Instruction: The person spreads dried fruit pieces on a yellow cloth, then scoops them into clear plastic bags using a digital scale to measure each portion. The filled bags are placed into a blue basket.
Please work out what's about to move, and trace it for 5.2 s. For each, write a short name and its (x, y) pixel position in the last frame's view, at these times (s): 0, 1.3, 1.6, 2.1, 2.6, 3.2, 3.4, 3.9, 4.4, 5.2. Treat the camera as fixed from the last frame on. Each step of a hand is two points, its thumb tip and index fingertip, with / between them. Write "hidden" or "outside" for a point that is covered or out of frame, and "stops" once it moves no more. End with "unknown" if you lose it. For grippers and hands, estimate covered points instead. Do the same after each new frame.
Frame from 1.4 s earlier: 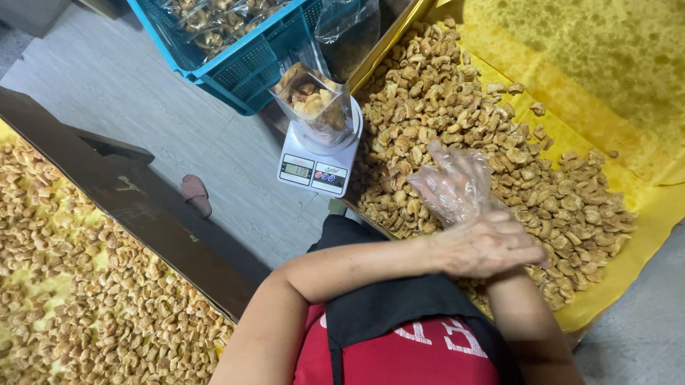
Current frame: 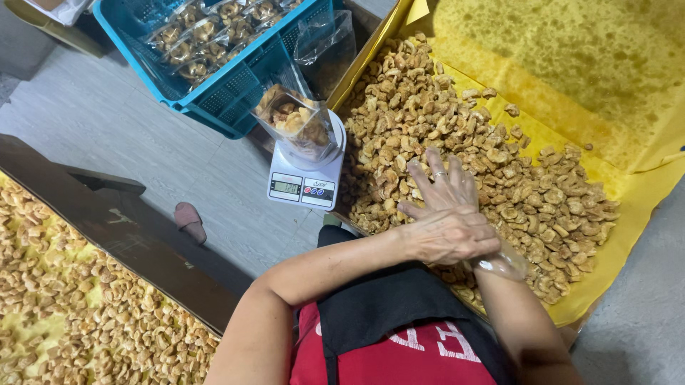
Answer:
clear zip pouch of dried fruit: (298, 123) (460, 62) (498, 92) (527, 36) (507, 104) (482, 107) (472, 102) (424, 107) (414, 121) (413, 122)
few dried fruit pieces: hidden hidden hidden hidden hidden hidden hidden hidden (464, 155) (422, 102)
left hand: (481, 249)/(491, 243) outside (503, 36)/(503, 31) (524, 90)/outside (513, 36)/(513, 35) (472, 84)/(477, 66) (463, 87)/(446, 82) (418, 109)/(405, 110) (403, 123)/(401, 115) (405, 123)/(403, 116)
right hand: (404, 207)/(413, 166) (516, 146)/(498, 121) (516, 148)/(498, 98) (522, 133)/(508, 105) (522, 163)/(519, 134) (503, 164)/(483, 135) (492, 160)/(474, 141) (425, 174)/(421, 158) (468, 162)/(464, 144) (437, 108)/(433, 86)

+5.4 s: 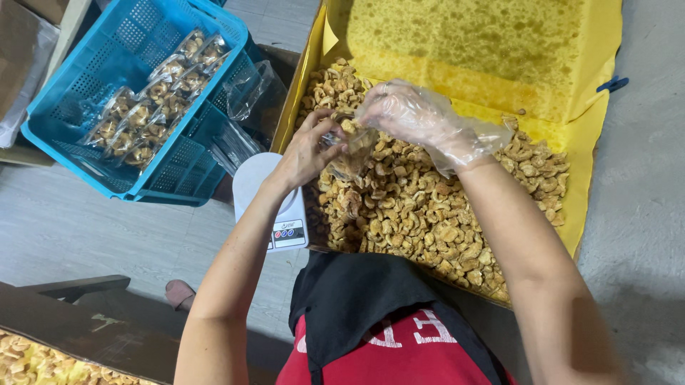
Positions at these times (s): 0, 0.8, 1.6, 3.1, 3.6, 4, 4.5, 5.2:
clear zip pouch of dried fruit: (352, 148) (355, 146) (378, 173) (365, 231) (372, 227) (371, 230) (363, 230) (356, 230)
left hand: (346, 148)/(340, 139) (355, 142)/(350, 114) (359, 127)/(349, 130) (340, 190)/(351, 185) (359, 176)/(352, 174) (357, 174)/(353, 171) (384, 165)/(378, 162) (330, 182)/(331, 168)
right hand: (370, 126)/(360, 122) (385, 124)/(365, 113) (392, 134)/(382, 126) (383, 193)/(363, 162) (383, 175)/(374, 164) (383, 178)/(375, 169) (385, 170)/(385, 170) (388, 162)/(379, 162)

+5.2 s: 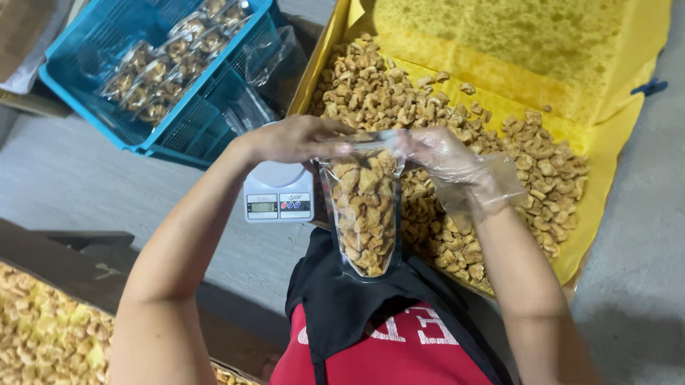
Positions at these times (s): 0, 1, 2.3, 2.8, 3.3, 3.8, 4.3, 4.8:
clear zip pouch of dried fruit: (365, 205) hidden (162, 33) stops
clear silver-backed zip pouch: hidden hidden hidden (264, 129) (275, 105) (442, 206) (438, 207) (433, 101)
right hand: (406, 139)/(396, 140) (328, 85)/(319, 95) (316, 102)/(316, 111) (371, 144)/(365, 147) (426, 138)/(435, 123) (492, 126)/(478, 93) (461, 140)/(476, 127) (456, 147)/(450, 139)

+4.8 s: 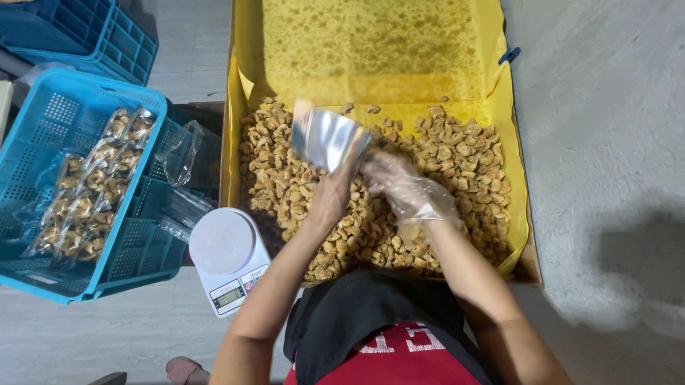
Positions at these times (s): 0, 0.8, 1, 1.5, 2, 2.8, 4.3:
clear silver-backed zip pouch: (330, 139) (339, 152) (344, 142) (338, 151) (347, 165) (337, 164) (340, 161)
left hand: (340, 172)/(357, 151) (349, 180)/(353, 182) (355, 176)/(359, 170) (347, 183)/(349, 150) (319, 154)/(303, 135) (294, 165)/(289, 162) (297, 159)/(292, 154)
right hand: (363, 171)/(358, 165) (369, 177)/(362, 180) (368, 174)/(366, 179) (373, 159)/(371, 164) (396, 184)/(371, 157) (372, 166)/(371, 168) (374, 163)/(371, 166)

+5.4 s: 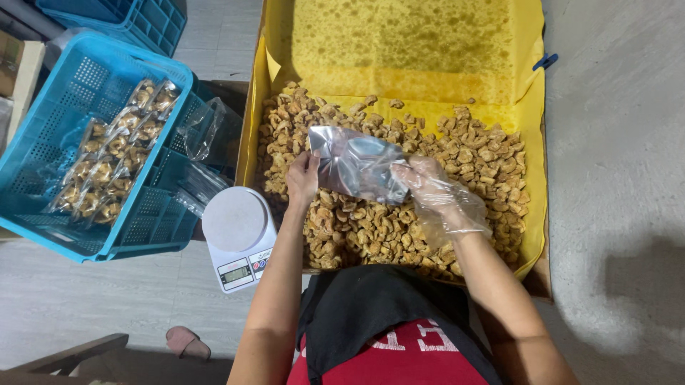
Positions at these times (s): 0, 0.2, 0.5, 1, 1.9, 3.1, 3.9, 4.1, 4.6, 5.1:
clear silver-backed zip pouch: (359, 164) (371, 166) (388, 158) (353, 141) (318, 157) (414, 157) (394, 178) (379, 172) (378, 163) (379, 164)
handful of dried fruit pieces: hidden hidden hidden hidden (364, 214) (432, 153) hidden hidden hidden hidden
handful of dried fruit pieces: hidden hidden hidden hidden hidden hidden hidden hidden (417, 171) (431, 173)
left hand: (316, 156)/(318, 163) (308, 156)/(317, 166) (325, 154)/(328, 153) (329, 145)/(359, 121) (306, 174)/(316, 137) (408, 178)/(405, 135) (389, 181)/(394, 151) (369, 174)/(374, 145) (363, 170)/(368, 140) (366, 177)/(372, 140)
right hand: (393, 170)/(395, 176) (416, 170)/(414, 170) (416, 158)/(414, 160) (364, 179)/(374, 139) (350, 226)/(347, 200) (453, 143)/(447, 105) (471, 119)/(469, 102) (429, 161)/(447, 134) (419, 191)/(412, 179) (433, 186)/(425, 160)

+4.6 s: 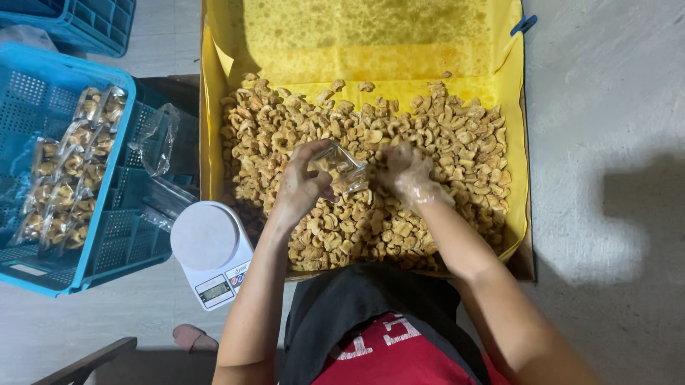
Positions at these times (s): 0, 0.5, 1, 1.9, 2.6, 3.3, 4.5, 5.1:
clear silver-backed zip pouch: (340, 169) (341, 172) (365, 172) (384, 157) (366, 164) (315, 164) (364, 158) (367, 157)
handful of dried fruit pieces: (392, 160) (407, 160) (415, 151) (392, 159) hidden hidden hidden hidden
handful of dried fruit pieces: hidden hidden hidden hidden hidden hidden (407, 120) (375, 149)
left hand: (324, 180)/(328, 145) (327, 188)/(331, 145) (356, 188)/(356, 141) (380, 177)/(376, 132) (357, 175)/(365, 137) (302, 184)/(311, 145) (364, 173)/(362, 135) (375, 169)/(365, 126)
right hand: (396, 182)/(388, 169) (410, 174)/(400, 147) (414, 140)/(399, 128) (411, 121)/(390, 106) (509, 73)/(504, 79) (341, 157)/(351, 115) (419, 117)/(414, 99) (407, 106)/(402, 98)

